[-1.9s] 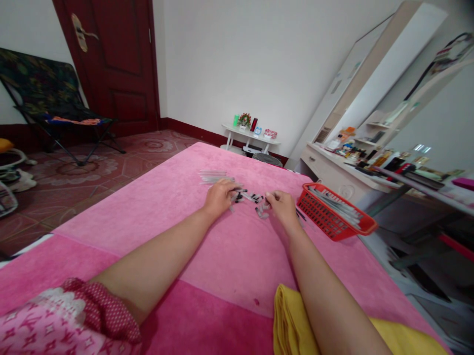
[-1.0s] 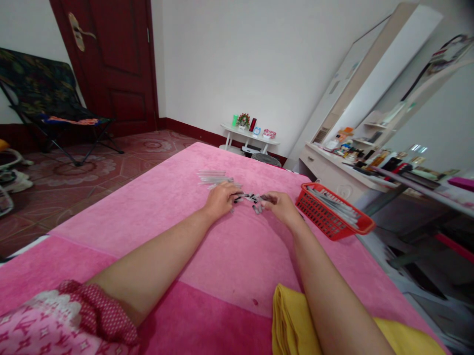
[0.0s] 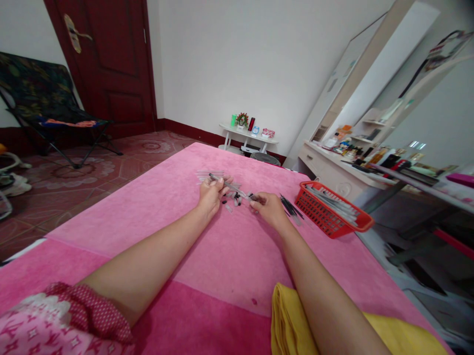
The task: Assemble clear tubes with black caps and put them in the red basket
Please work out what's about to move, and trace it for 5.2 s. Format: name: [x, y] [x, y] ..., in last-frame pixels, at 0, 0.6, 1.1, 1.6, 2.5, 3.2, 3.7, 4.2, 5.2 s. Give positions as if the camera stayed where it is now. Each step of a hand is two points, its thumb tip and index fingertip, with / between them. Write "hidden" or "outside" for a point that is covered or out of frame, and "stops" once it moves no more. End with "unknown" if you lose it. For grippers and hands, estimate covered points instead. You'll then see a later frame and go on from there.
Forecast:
clear pen tube: [231, 187] [234, 189] [236, 190] [305, 180] [320, 193] hidden hidden hidden hidden
left hand: [226, 177]/[222, 177] [232, 182]/[227, 181] [237, 183]/[229, 181] [229, 183]/[232, 179] [222, 186]/[225, 182] [222, 180]/[226, 178] [224, 191]/[226, 191] [222, 185]/[228, 184] [226, 188]/[230, 187]
right hand: [251, 203]/[249, 204] [254, 197]/[249, 199] [248, 202]/[249, 207] [309, 187]/[306, 184] [326, 197]/[326, 193] [328, 204]/[326, 198] [273, 193]/[267, 192] [262, 193]/[256, 192] [283, 206]/[285, 203]

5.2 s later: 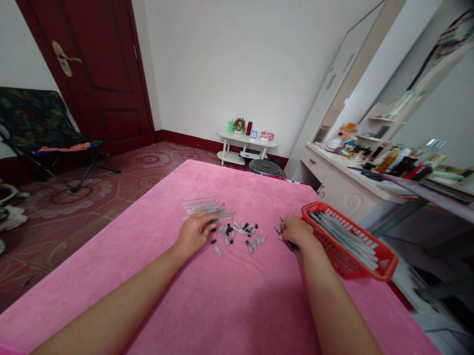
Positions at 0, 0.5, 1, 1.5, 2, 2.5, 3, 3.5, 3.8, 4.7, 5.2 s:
clear pen tube: [213, 222] [220, 222] [224, 228] [204, 214] [211, 217] [219, 220] [220, 222] stops
black pen refill: [284, 229] [240, 220] [236, 226] hidden hidden hidden hidden hidden hidden hidden hidden
left hand: [215, 224]/[219, 221] [216, 225]/[220, 223] [219, 230]/[226, 226] [203, 213]/[206, 208] [209, 218]/[213, 214] [210, 222]/[217, 220] [212, 225]/[219, 223] [211, 226]/[219, 224] [209, 227]/[220, 225] [214, 227]/[220, 226] [215, 227]/[220, 226]
right hand: [283, 237]/[285, 233] [252, 223]/[244, 225] [243, 221]/[237, 217] [233, 230]/[230, 232] [227, 234]/[227, 232] [236, 221]/[234, 218] [236, 225]/[233, 220] [236, 226]/[232, 215] [236, 226]/[233, 221] [236, 221]/[237, 231] [233, 224]/[236, 231]

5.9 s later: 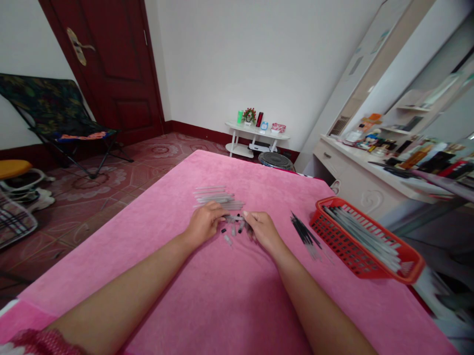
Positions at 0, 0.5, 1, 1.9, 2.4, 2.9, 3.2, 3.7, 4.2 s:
clear pen tube: [231, 215] [226, 208] [230, 212] [221, 205] [225, 204] [232, 207] [238, 210] [237, 212] [234, 222]
left hand: [225, 216]/[231, 215] [219, 212]/[225, 209] [221, 215]/[229, 214] [219, 202]/[202, 183] [219, 202]/[206, 195] unknown
right hand: [245, 209]/[246, 229] [230, 231]/[234, 233] [246, 215]/[244, 219] [241, 223]/[234, 219] [244, 209]/[249, 208] [248, 207]/[250, 206] [257, 205]/[253, 208] [256, 206]/[254, 217] [244, 224]/[241, 229]

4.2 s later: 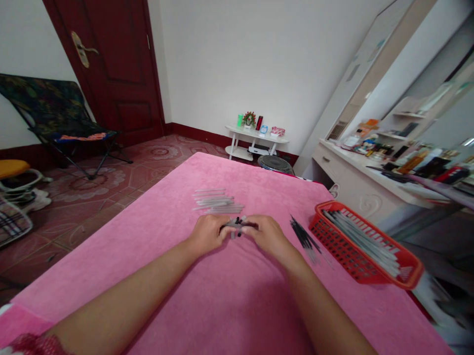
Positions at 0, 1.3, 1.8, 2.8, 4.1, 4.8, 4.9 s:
clear pen tube: hidden [220, 208] [225, 210] [231, 214] [229, 210] [235, 216] [235, 216]
black pen refill: hidden hidden [297, 231] [254, 220] hidden hidden hidden
left hand: [235, 226]/[230, 231] [213, 214]/[223, 210] [217, 215]/[223, 211] [221, 218]/[229, 215] [220, 215]/[226, 211] [223, 219]/[231, 216] [223, 219]/[231, 216]
right hand: [244, 228]/[241, 233] [289, 218]/[284, 216] [298, 235]/[299, 232] [266, 225]/[257, 227] [269, 222]/[266, 219] [257, 220]/[250, 216] [256, 220]/[250, 217]

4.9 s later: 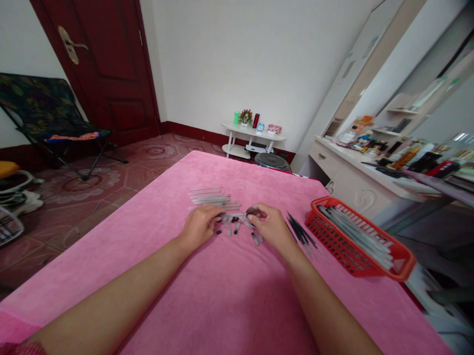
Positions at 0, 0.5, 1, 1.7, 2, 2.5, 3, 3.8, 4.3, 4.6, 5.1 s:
right hand: [252, 217]/[245, 214] [251, 218]/[245, 215] [248, 213]/[250, 226] [247, 214]/[249, 224] [246, 216]/[248, 224] [245, 215]/[250, 228] [244, 214]/[250, 230] [244, 217]/[245, 227] [244, 216]/[248, 226] [243, 218]/[246, 225] [243, 217]/[250, 228]

